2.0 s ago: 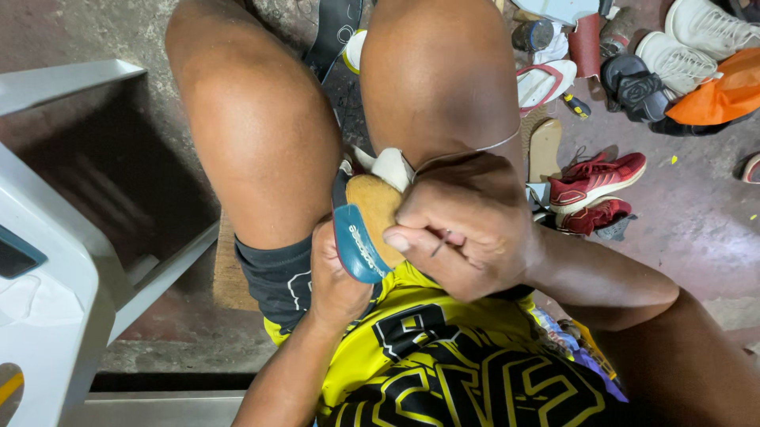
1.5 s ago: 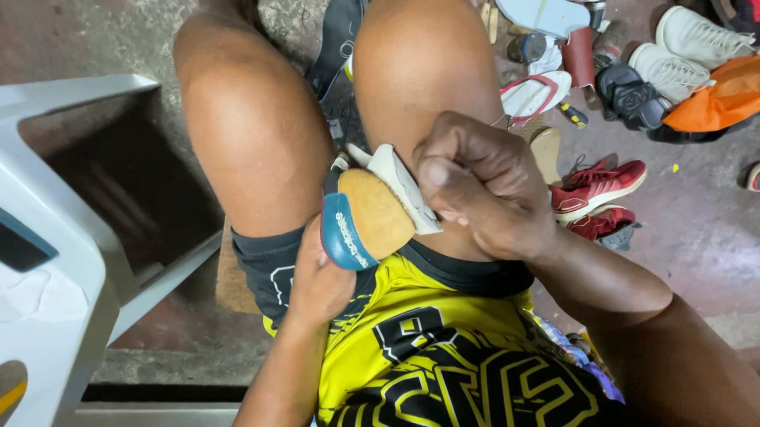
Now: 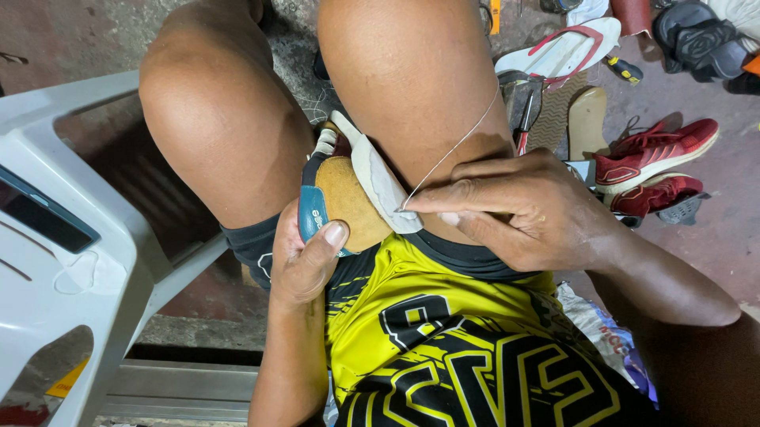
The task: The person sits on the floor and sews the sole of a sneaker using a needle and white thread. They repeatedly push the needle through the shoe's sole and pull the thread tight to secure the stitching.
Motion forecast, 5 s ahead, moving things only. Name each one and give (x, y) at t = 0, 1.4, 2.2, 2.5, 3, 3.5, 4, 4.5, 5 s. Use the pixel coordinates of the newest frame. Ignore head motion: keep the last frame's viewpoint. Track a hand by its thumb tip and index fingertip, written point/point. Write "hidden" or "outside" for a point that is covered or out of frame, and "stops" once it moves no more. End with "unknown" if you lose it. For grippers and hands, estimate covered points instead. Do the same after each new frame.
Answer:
multicolored New Balance sneaker: (350, 190) (348, 189) (358, 165) (355, 171) (340, 176) (349, 175) (345, 178) (352, 179) (324, 179)
stitching awl needle: (404, 211) hidden hidden hidden (425, 195) (415, 199) (427, 198) (437, 197) (473, 185)
white sewing thread: (457, 145) (457, 145) (232, 244) (264, 229) (309, 208) (477, 128) (473, 128) (456, 156) (438, 189)
left hand: (335, 230)/(347, 193) (389, 242)/(377, 215) (206, 272)/(204, 253) (357, 226)/(361, 208) (291, 205)/(324, 205) (354, 211)/(353, 227) (362, 219)/(366, 212) (371, 222)/(376, 208) (264, 239)/(252, 215)
right hand: (449, 211)/(412, 199) (434, 216)/(410, 211) (461, 185)/(458, 179) (463, 188)/(459, 181) (435, 196)/(431, 191) (438, 209)/(433, 200) (450, 215)/(445, 201) (433, 218)/(483, 187) (471, 195)/(531, 178)

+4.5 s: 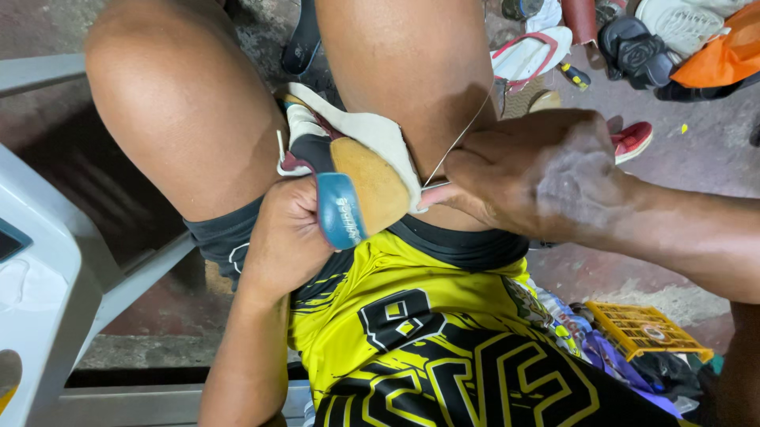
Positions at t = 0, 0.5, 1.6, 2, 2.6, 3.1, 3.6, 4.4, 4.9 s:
multicolored New Balance sneaker: (349, 166) (341, 158) (341, 158) (341, 158) (341, 158) (345, 186) (342, 173) (343, 173) (339, 167)
stitching awl needle: (437, 185) (471, 174) (486, 209) (557, 58) (425, 236) (428, 192) (441, 176) (445, 181) (426, 178)
white sewing thread: (454, 145) (436, 179) (428, 234) (448, 153) (441, 241) (464, 132) (280, 224) (436, 153) (468, 109)
left hand: (364, 213)/(370, 199) (258, 228)/(246, 201) (434, 236)/(408, 154) (463, 254)/(387, 139) (430, 246)/(383, 176) (336, 209)/(333, 209) (193, 266)/(182, 293) (355, 202)/(355, 187) (310, 196)/(319, 194)
right hand: (432, 206)/(483, 175) (469, 184)/(527, 167) (451, 242)/(452, 217) (483, 153)/(488, 132) (458, 212)/(442, 174) (394, 234)/(385, 153) (395, 217)/(388, 144) (420, 233)/(426, 97) (423, 217)/(429, 172)

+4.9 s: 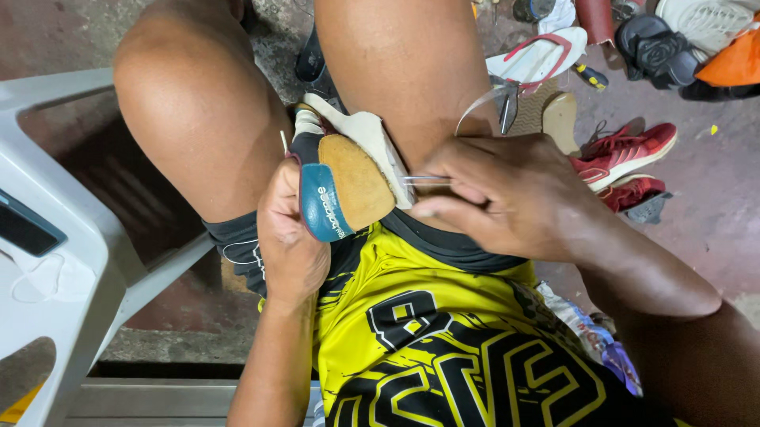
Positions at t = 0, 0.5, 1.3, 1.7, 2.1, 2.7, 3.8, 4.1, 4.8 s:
multicolored New Balance sneaker: (347, 168) (345, 168) (351, 174) (343, 180) (339, 163) (343, 158) (354, 158) (351, 152) (345, 139)
stitching awl needle: (430, 180) (385, 222) (426, 171) (472, 128) (438, 164) (396, 210) hidden hidden hidden
white sewing thread: (469, 115) (443, 127) (466, 112) (413, 184) (450, 151) (450, 151) (450, 151) (450, 151) (272, 221)
left hand: (320, 196)/(329, 196) (370, 218)/(360, 213) (360, 210)/(361, 215) (313, 202)/(344, 178) (319, 212)/(332, 161) (327, 215)/(339, 162) (404, 221)/(372, 167) (404, 212)/(379, 167) (244, 232)/(250, 214)
right hand: (426, 217)/(432, 175) (362, 221)/(386, 215) (376, 172)/(404, 187) (479, 100)/(447, 141) (480, 177)/(460, 165) (439, 219)/(410, 197) (459, 209)/(423, 187) (426, 197)/(425, 193) (454, 179)/(449, 169)

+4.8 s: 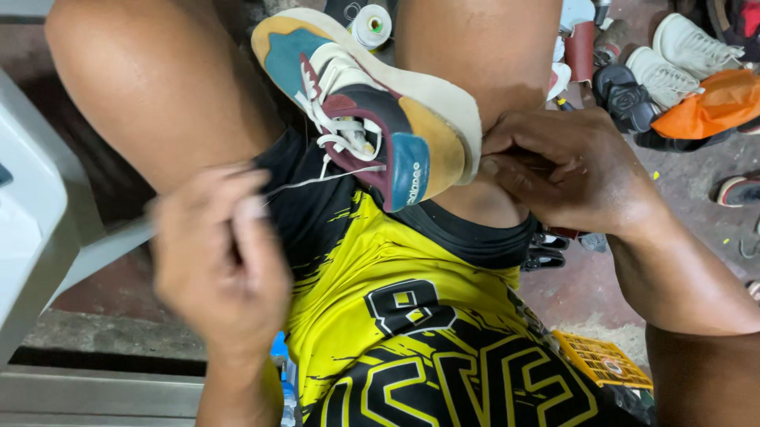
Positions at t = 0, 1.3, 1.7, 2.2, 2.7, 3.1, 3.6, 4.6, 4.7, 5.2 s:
multicolored New Balance sneaker: (374, 113) (359, 130) (365, 128) (374, 133) (363, 130) (363, 130) (363, 130) (363, 130) (363, 130) (423, 145)
stitching awl needle: hidden (463, 171) (467, 174) (471, 176) (491, 185) (508, 193) (530, 203) hidden hidden hidden
white sewing thread: (321, 179) (527, 115) (535, 109) (499, 137) (502, 168) (522, 127) (471, 201) (450, 153) (474, 146) (488, 186)
left hand: (265, 194)/(277, 174) (377, 181)/(378, 192) (388, 188)/(385, 184) (405, 193)/(404, 177) (389, 168)/(390, 145) (498, 177)/(501, 164) (432, 218)/(457, 165) (462, 272)/(416, 151) (480, 272)/(441, 166) (380, 190)/(385, 174)
right hand: (485, 168)/(483, 156) (502, 190)/(481, 168) (488, 196)/(487, 177) (464, 195)/(507, 173) (531, 183)/(546, 182) (504, 195)/(533, 182) (500, 233)/(508, 226) (525, 198)/(521, 169) (482, 224)/(470, 177) (460, 199)/(464, 133)

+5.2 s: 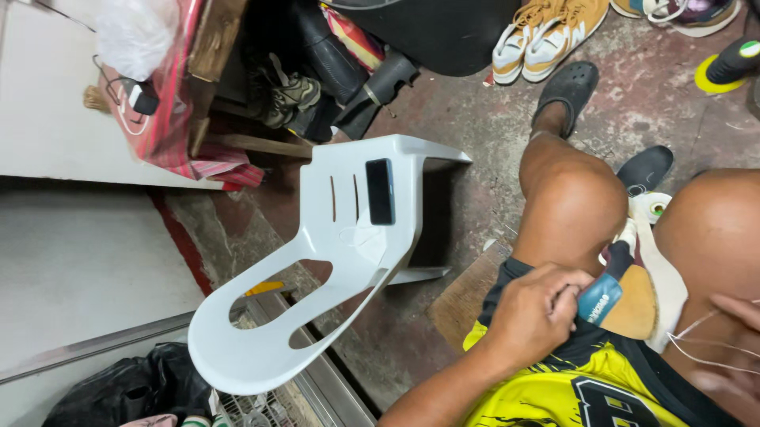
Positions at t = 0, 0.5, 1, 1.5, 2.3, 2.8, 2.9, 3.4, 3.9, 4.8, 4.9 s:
multicolored New Balance sneaker: (635, 279) (656, 263) (604, 267) (595, 254) (589, 250) (593, 249) (605, 239) (600, 250) (592, 245) (587, 244) (583, 246)
stitching awl needle: hidden hidden (698, 333) (677, 324) (731, 337) (758, 350) (686, 329) outside outside (647, 309) (652, 309)
white sewing thread: (701, 344) (588, 307) (504, 279) (710, 280) (681, 285) (534, 237) (734, 241) (720, 257) (743, 278) (696, 258) (696, 258)
left hand: (582, 292)/(591, 283) (632, 292)/(628, 292) (472, 269)/(452, 284) (595, 288)/(607, 280) (596, 276)/(575, 281) (605, 276)/(619, 260) (605, 286)/(611, 277) (620, 313)/(580, 298) (601, 285)/(612, 259) (606, 310)/(606, 266) (608, 330)/(602, 272)
right hand: (659, 354)/(687, 294) (683, 324)/(698, 266) (632, 344)/(654, 286) (619, 331)/(639, 273) (644, 355)/(720, 264) (694, 317)/(713, 336) (648, 312)/(671, 326) (618, 298)/(649, 321) outside (689, 347)/(662, 309) (701, 351)/(667, 310)

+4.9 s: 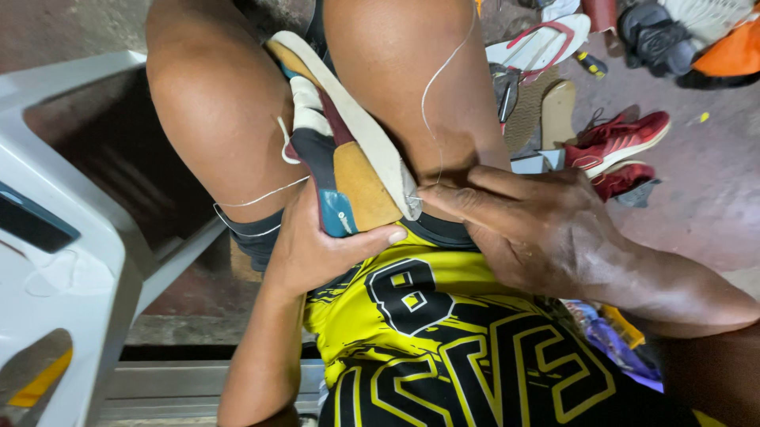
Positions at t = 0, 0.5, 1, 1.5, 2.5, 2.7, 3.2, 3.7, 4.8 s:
multicolored New Balance sneaker: (338, 145) (363, 151) (367, 144) (357, 130) (340, 130) (340, 132) (338, 134) (343, 137) (333, 129)
stitching awl needle: (416, 196) hidden hidden hidden (432, 194) (434, 193) (437, 190) (440, 187) (460, 242)
white sewing thread: (427, 101) (427, 101) (427, 101) (271, 241) (436, 98) (433, 96) (426, 103) (422, 102) (437, 208)
left hand: (394, 235)/(366, 169) (417, 232)/(374, 164) (417, 219)/(378, 156) (202, 249)/(207, 260) (333, 189)/(350, 197) (348, 195)/(354, 213) (363, 201)/(352, 216) (368, 204)/(360, 209) (413, 218)/(408, 211)
right hand: (468, 213)/(426, 191) (476, 219)/(436, 203) (441, 216)/(429, 198) (460, 182)/(458, 174) (451, 195)/(438, 186) (452, 202)/(440, 194) (453, 199)/(438, 190) (437, 199)/(480, 189) (444, 265)/(463, 207)

